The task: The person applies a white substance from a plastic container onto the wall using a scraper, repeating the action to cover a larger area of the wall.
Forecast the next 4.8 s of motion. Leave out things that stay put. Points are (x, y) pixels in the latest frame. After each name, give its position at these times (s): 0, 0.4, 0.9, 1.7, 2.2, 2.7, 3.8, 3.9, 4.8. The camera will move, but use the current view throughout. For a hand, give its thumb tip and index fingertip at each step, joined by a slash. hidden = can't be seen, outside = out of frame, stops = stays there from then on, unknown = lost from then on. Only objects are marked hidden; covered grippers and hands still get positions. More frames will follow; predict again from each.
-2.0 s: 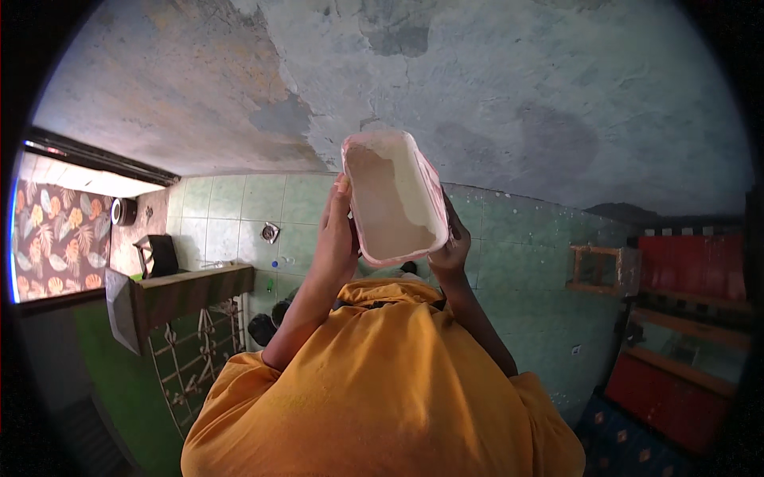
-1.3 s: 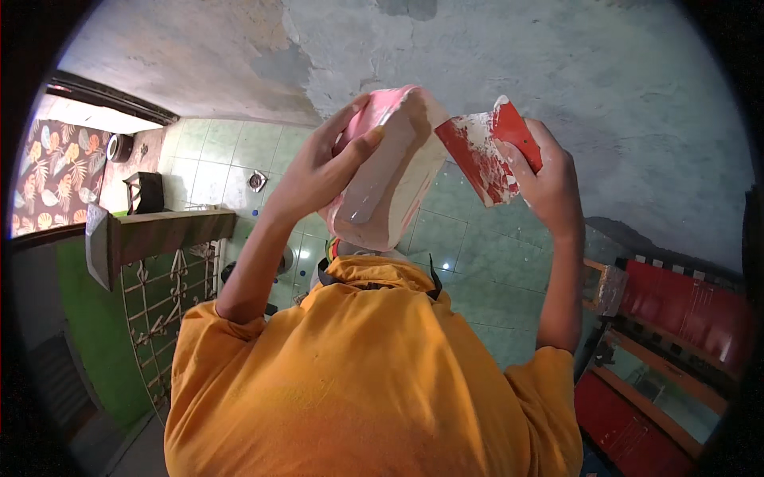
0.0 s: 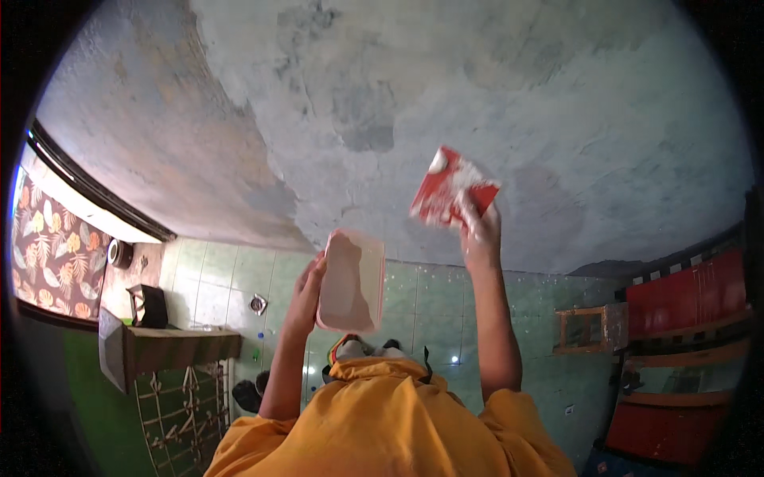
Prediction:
pink rectangular plastic container: (351, 281) (321, 299) (310, 306) (297, 318) (300, 317) (306, 313) (302, 315) (308, 312) (303, 309)
red plastic scraper: (452, 190) (435, 136) (426, 121) (403, 144) (412, 129) (434, 141) (459, 127) (470, 88) (417, 145)
left hand: (321, 259)/(327, 250) (289, 278)/(298, 268) (277, 285)/(290, 276) (265, 295)/(280, 287) (267, 296)/(280, 284) (272, 291)/(287, 281) (269, 290)/(289, 284) (275, 287)/(294, 281) (269, 287)/(288, 277)
right hand: (463, 193)/(459, 183) (433, 151)/(431, 126) (433, 135)/(426, 108) (409, 158)/(401, 132) (427, 154)/(423, 127) (451, 157)/(444, 134) (470, 147)/(467, 123) (471, 116)/(468, 88) (437, 157)/(429, 135)

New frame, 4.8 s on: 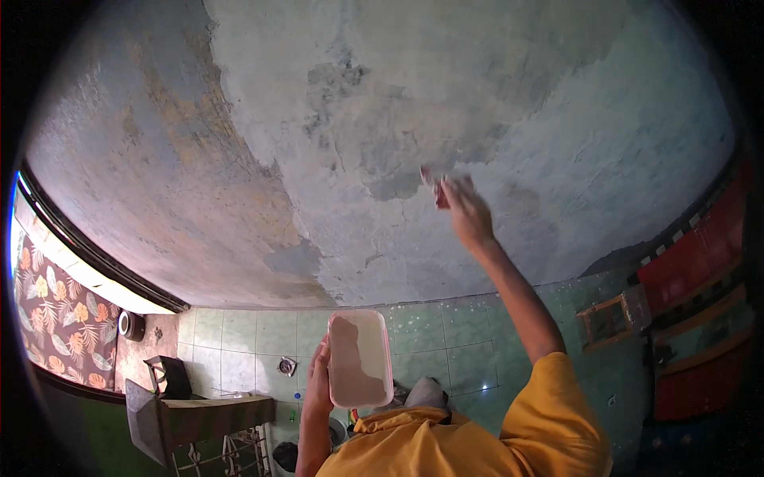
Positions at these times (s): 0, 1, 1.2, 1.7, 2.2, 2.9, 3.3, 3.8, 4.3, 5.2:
pink rectangular plastic container: (359, 358) (359, 352) (374, 352) (414, 349) (455, 371) (472, 391) (471, 385) (465, 369) (458, 363) (438, 372)
red plastic scraper: (437, 187) (410, 314) (425, 332) (450, 341) (490, 348) (526, 340) (523, 339) (504, 372) (502, 349) (459, 355)
right hand: (456, 195)/(446, 177) (418, 299)/(413, 299) (431, 317)/(425, 319) (456, 358)/(452, 332) (489, 342)/(482, 326) (530, 326)/(529, 310) (527, 323)/(526, 308) (504, 357)/(500, 347) (507, 341)/(508, 333) (464, 357)/(461, 336)

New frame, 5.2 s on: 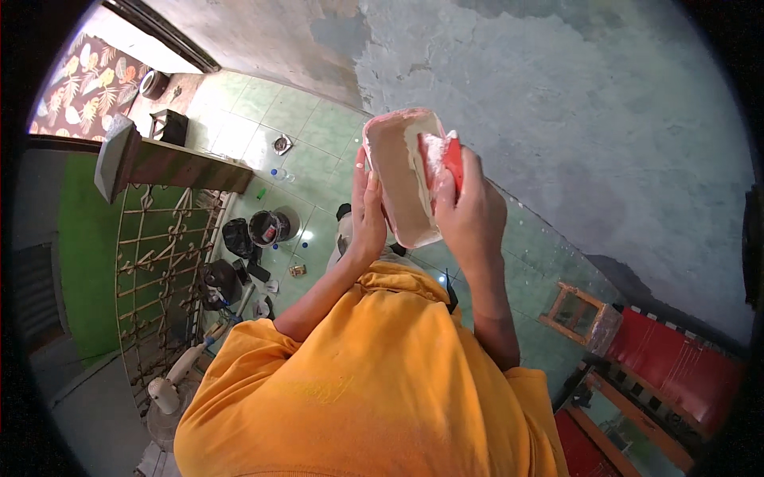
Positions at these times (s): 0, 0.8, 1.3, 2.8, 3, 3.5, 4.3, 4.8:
pink rectangular plastic container: (406, 176) (308, 103) (304, 136) (306, 156) (327, 131) (339, 130) (332, 128) (333, 121)
red plastic scraper: (439, 166) (366, 119) (429, 54) (407, 99) (377, 121) (390, 139) (399, 138) (385, 139)
left hand: (370, 168)/(362, 141) (282, 89)/(296, 82) (280, 122)/(292, 121) (286, 140)/(294, 137) (306, 115)/(317, 111) (316, 111)/(331, 108) (329, 105)/(335, 98) (346, 109)/(349, 93)
right hand: (443, 171)/(455, 146) (372, 111)/(376, 110) (419, 64)/(430, 55) (407, 101)/(408, 96) (388, 119)/(386, 116) (383, 153)/(391, 145) (404, 131)/(416, 130) (389, 129)/(399, 123)

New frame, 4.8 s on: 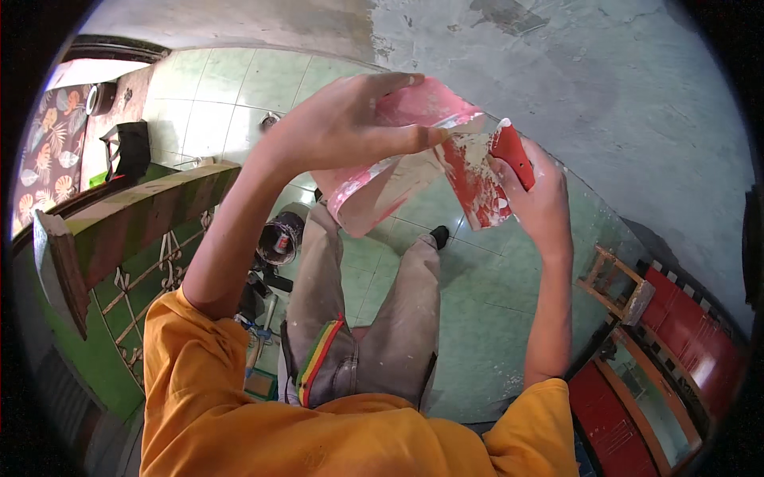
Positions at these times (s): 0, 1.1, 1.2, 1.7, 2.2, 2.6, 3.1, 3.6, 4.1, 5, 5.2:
pink rectangular plastic container: (396, 155) (363, 113) (362, 116) (334, 146) (306, 170) (302, 180) (295, 181) (292, 182) (275, 192) (241, 182) (263, 167)
red plastic scraper: (485, 173) (407, 206) (416, 189) (529, 19) (535, 10) (476, 53) (467, 54) (476, 49) (499, 50) outside (486, 31)
left hand: (437, 141)/(408, 80) (331, 75)/(338, 75) (320, 82)/(333, 80) (291, 118)/(314, 116) (269, 142)/(290, 142) (266, 157)/(286, 152) (264, 158)/(279, 151) (248, 156)/(272, 147) (233, 174)/(252, 164) (211, 171)/(215, 162) (225, 150)/(240, 140)
right hand: (494, 157)/(505, 142) (421, 180)/(411, 172) (435, 167)/(423, 156) (515, 34)/(527, 10) (513, 25)/outside (470, 64)/(477, 45) (462, 64)/(466, 43) (474, 59)/(480, 37) (500, 63)/(504, 36) (529, 3)/outside (486, 46)/(493, 23)

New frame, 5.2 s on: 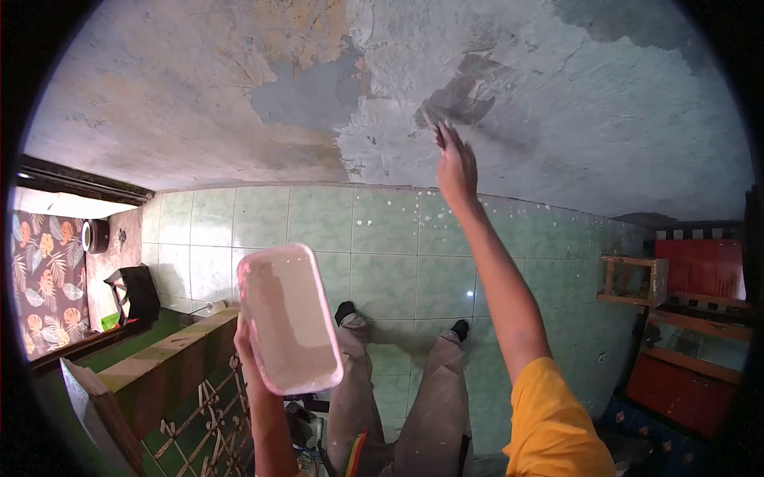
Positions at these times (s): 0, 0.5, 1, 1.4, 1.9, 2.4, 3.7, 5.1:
pink rectangular plastic container: (289, 320) (382, 302) (477, 396) outside outside (348, 381) (341, 356) (310, 357)
red plastic scraper: (437, 126) (462, 273) (557, 378) (546, 279) (592, 464) (425, 435) (540, 17) (465, 43)
left hand: (249, 312)/(259, 298) (316, 300)/(336, 272) (345, 428)/(383, 344) outside/(223, 364) unknown
right hand: (441, 140)/(440, 116) (484, 266)/(471, 257) (535, 391)/(558, 334) (567, 329)/(559, 285) (663, 445)/(708, 343) (433, 416)/(417, 387) (530, 51)/(538, 12) (476, 69)/(461, 35)

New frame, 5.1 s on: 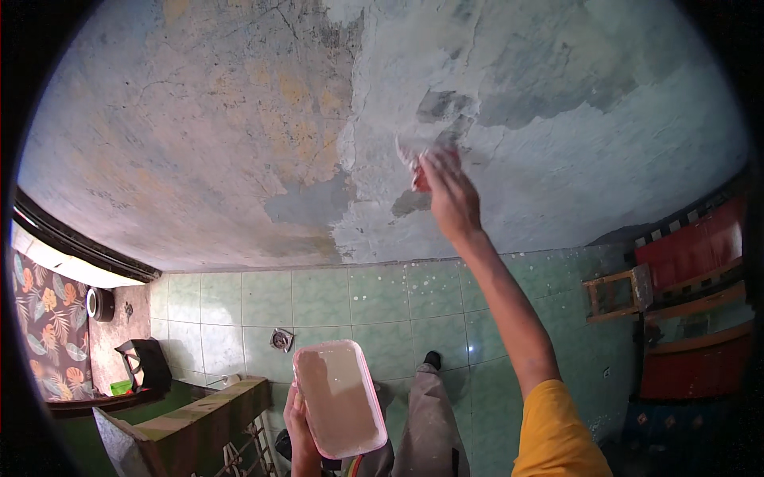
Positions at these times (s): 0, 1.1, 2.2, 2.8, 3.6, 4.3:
pink rectangular plastic container: (339, 398) (342, 397) (495, 353) (513, 344) (456, 381) (339, 396)
red plastic scraper: (425, 163) (414, 193) (584, 331) (545, 366) (528, 349) (414, 178)
left hand: (293, 390)/(303, 372) (299, 387)/(311, 372) (451, 386)/(430, 336) (479, 371)/(456, 329) (415, 407)/(385, 367) (300, 394)/(302, 378)
right hand: (435, 182)/(422, 158) (425, 203)/(419, 181) (595, 328)/(599, 303) (546, 365)/(546, 334) (538, 334)/(528, 320) (413, 202)/(414, 181)

